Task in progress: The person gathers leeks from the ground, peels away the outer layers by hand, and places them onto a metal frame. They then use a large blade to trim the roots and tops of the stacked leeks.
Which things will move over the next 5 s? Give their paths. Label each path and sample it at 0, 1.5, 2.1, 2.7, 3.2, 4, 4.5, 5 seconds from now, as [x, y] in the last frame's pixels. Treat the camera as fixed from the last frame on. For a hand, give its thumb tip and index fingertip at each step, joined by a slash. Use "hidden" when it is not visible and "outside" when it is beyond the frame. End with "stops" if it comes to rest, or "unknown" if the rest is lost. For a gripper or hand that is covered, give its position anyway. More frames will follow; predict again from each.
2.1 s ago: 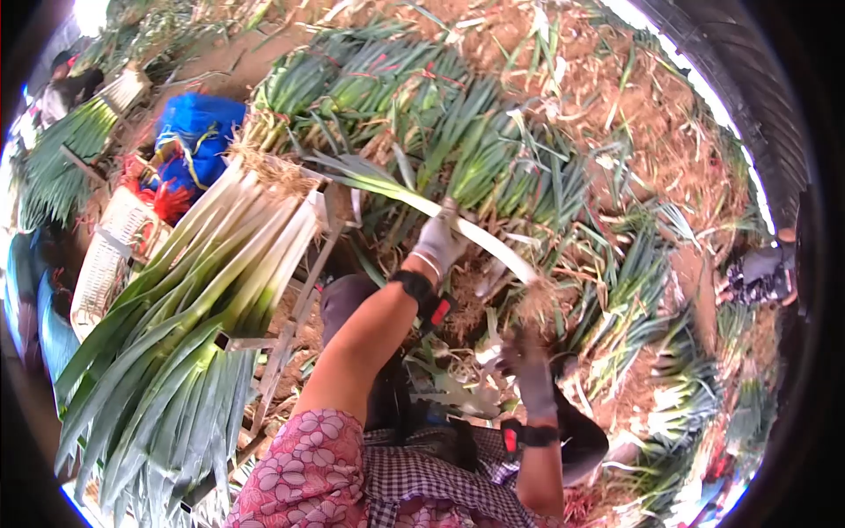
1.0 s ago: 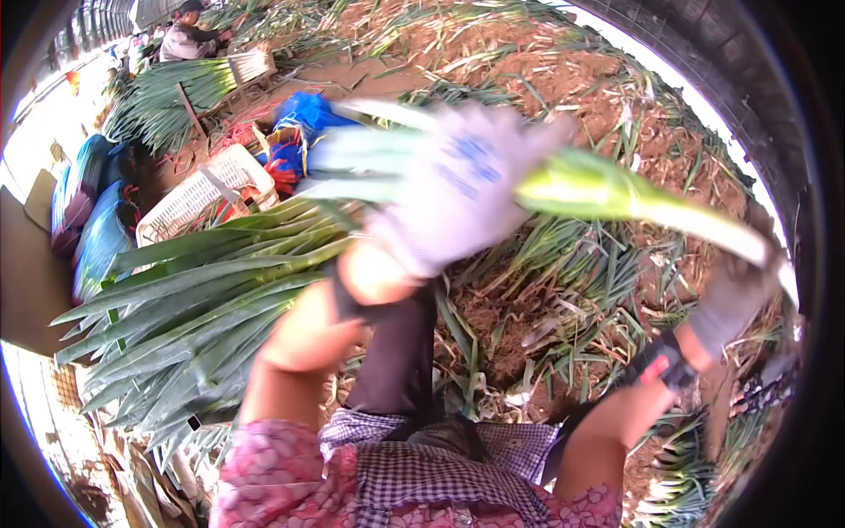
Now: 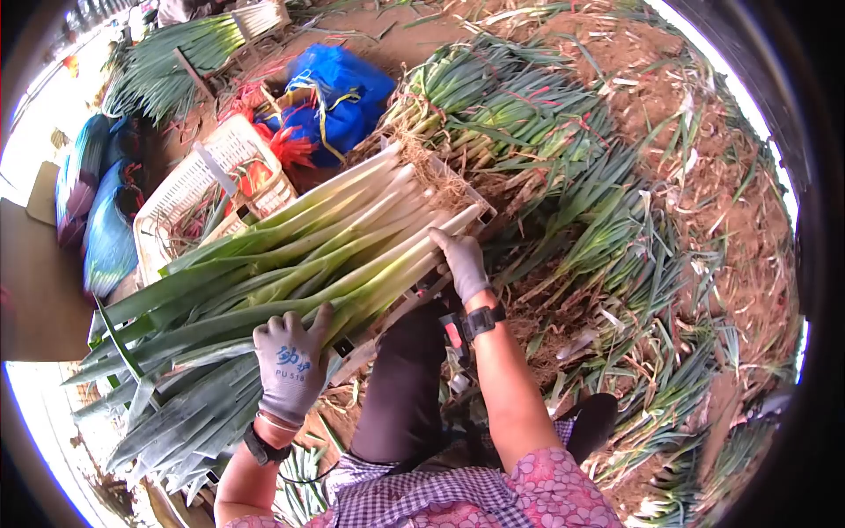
thick leek with white stalk: [337, 309] [270, 363] [283, 352] [308, 331] [330, 312] hidden hidden hidden
left hand: [322, 351]/[324, 305] [270, 414]/[216, 371] [261, 431]/[198, 386] [194, 362]/[181, 347] [229, 289]/[200, 254] [188, 302]/[166, 287] [196, 318]/[171, 306] [205, 322]/[183, 309]
right hand: [431, 231]/[438, 244] [384, 303]/[384, 270] [387, 299]/[386, 269] [387, 302]/[385, 273] [330, 241]/[326, 200] [297, 222]/[293, 199] [296, 224]/[293, 201] [304, 232]/[296, 209]

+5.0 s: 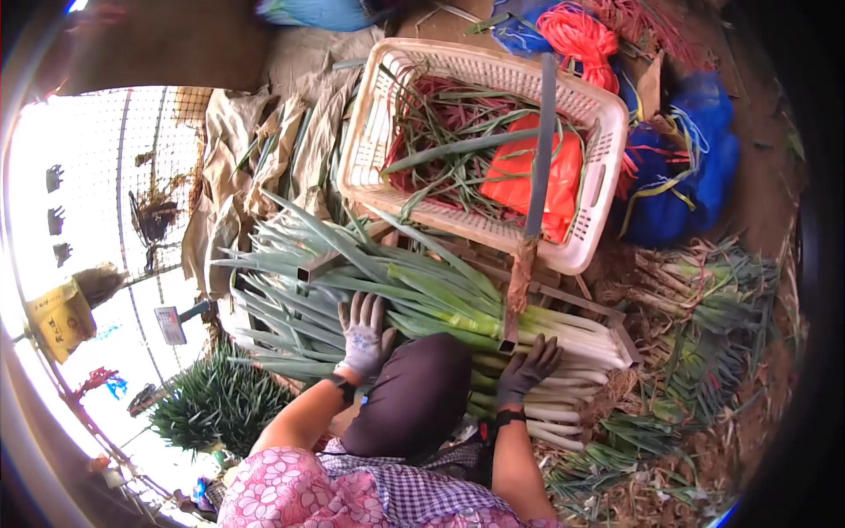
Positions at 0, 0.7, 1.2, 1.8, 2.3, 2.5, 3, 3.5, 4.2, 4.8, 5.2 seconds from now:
left hand: [392, 332]/[379, 297] [369, 284]/[364, 268] [364, 264]/[356, 253] [351, 284]/[341, 271] [427, 239]/[426, 235] [409, 252]/[406, 250] [381, 264]/[377, 261] [373, 263]/[369, 261] [346, 267]/[347, 258] [320, 260]/[312, 246] [373, 292]/[346, 268]

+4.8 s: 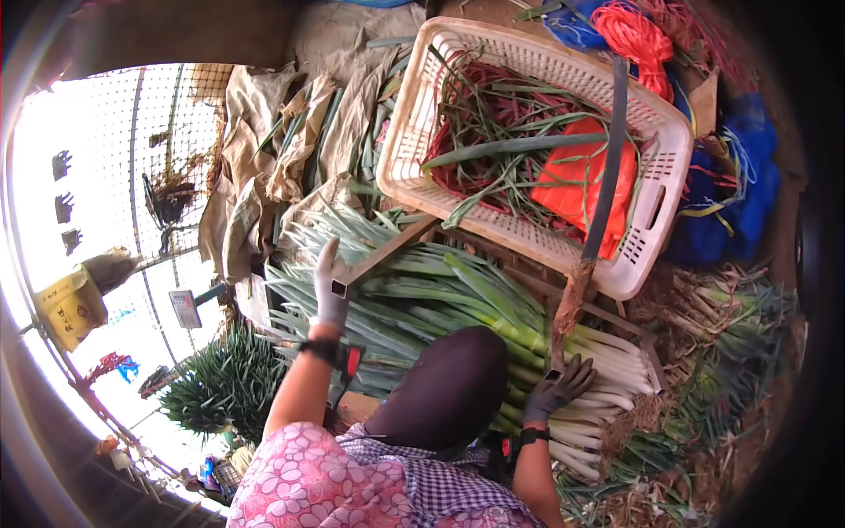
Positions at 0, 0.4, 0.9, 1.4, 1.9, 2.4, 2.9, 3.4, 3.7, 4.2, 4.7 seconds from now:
left hand: [352, 261]/[344, 244] [409, 298]/[381, 270] [389, 400]/[386, 393] [382, 361]/[378, 356] [379, 370]/[382, 362] [383, 407]/[381, 399] [530, 459]/[552, 451] [550, 449]/[567, 443] [560, 440]/[565, 430] [564, 433]/[572, 419] [568, 441]/[567, 426]
right hand: [560, 370]/[579, 355] [556, 364]/[575, 355] [558, 366]/[579, 354] [555, 369]/[583, 356] [556, 371]/[581, 358] [545, 448]/[565, 445] [500, 464]/[505, 459] [497, 448]/[501, 443] [511, 437]/[516, 431] [502, 441]/[507, 437] [554, 465]/[564, 467]

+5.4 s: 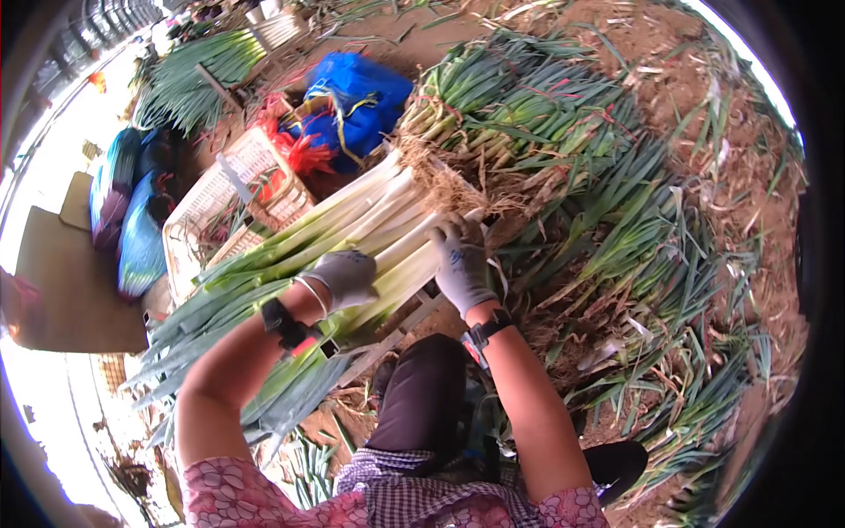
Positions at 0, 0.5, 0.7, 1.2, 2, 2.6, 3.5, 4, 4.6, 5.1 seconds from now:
slender leek with long green leaves: hidden hidden hidden hidden hidden [608, 278] [608, 278] [595, 326] [602, 290] [581, 261]
left hand: [377, 296]/[361, 288] [361, 309]/[354, 302] [350, 296]/[349, 286] [374, 266]/[371, 266] [605, 371]/[608, 364] [600, 361]/[603, 357] [592, 381]/[598, 376] [588, 375]/[589, 373] [605, 321]/[610, 311] [577, 264]/[577, 259]
right hand: [443, 248]/[435, 232] [427, 253]/[422, 249] [428, 273]/[415, 246] [494, 387]/[497, 362] [562, 387]/[563, 382] [589, 372]/[587, 366] [593, 331]/[597, 320] [579, 445]/[568, 443] [567, 404]/[579, 387] [558, 346]/[570, 334]

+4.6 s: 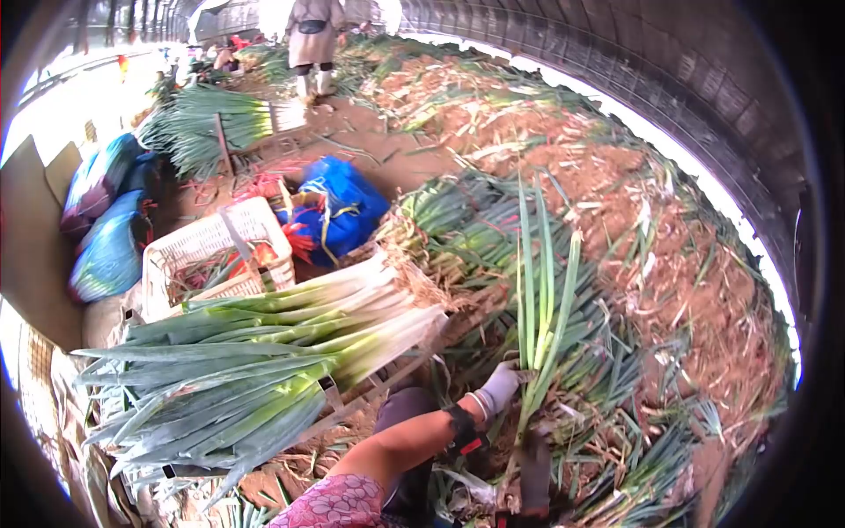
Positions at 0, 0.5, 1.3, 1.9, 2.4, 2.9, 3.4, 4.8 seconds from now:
slender leek with long green leaves: [533, 383] [514, 361] [511, 390] [510, 376] [527, 381] [528, 373] stops
left hand: [539, 371]/[542, 366] [515, 339]/[515, 337] [532, 359]/[540, 357] [532, 364]/[528, 355] [536, 370]/[535, 362] [539, 369]/[540, 363] stops
right hand: [517, 440]/[524, 429] [504, 394]/[513, 388] [524, 402]/[532, 394] [518, 403]/[529, 397] [521, 419]/[525, 410] [523, 404]/[527, 399] [525, 407]/[531, 399] [517, 437]/[515, 432]

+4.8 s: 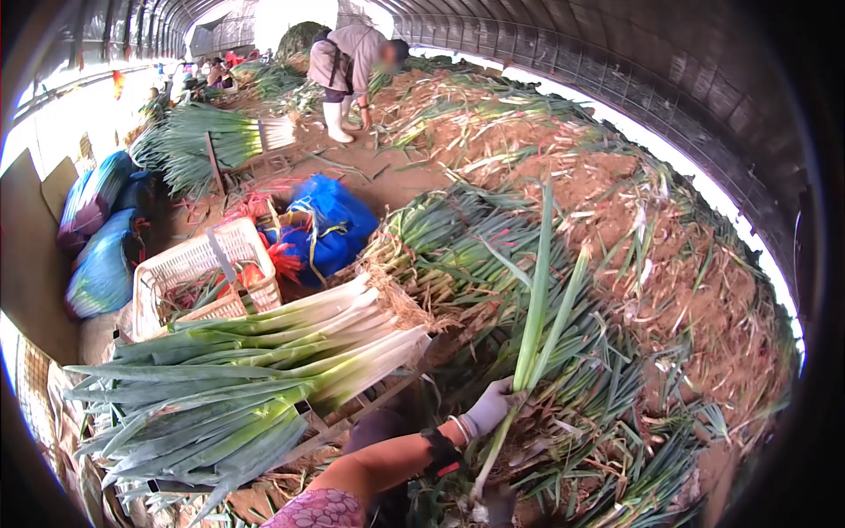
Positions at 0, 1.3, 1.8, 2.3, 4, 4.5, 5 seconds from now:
slender leek with long green leaves: [519, 389] [502, 367] [500, 369] [463, 333] [507, 350] [493, 371] [513, 387]
left hand: [526, 391]/[532, 387] [510, 367]/[511, 372] [508, 364]/[510, 368] [471, 324]/[474, 329] [506, 349]/[524, 351] [507, 378]/[508, 383] [529, 394]/[527, 398]
right hand: [505, 459]/[504, 454] [487, 475]/[502, 462] [491, 501]/[504, 492] outside/[516, 519] [500, 480]/[493, 469] [515, 449]/[506, 443] outside

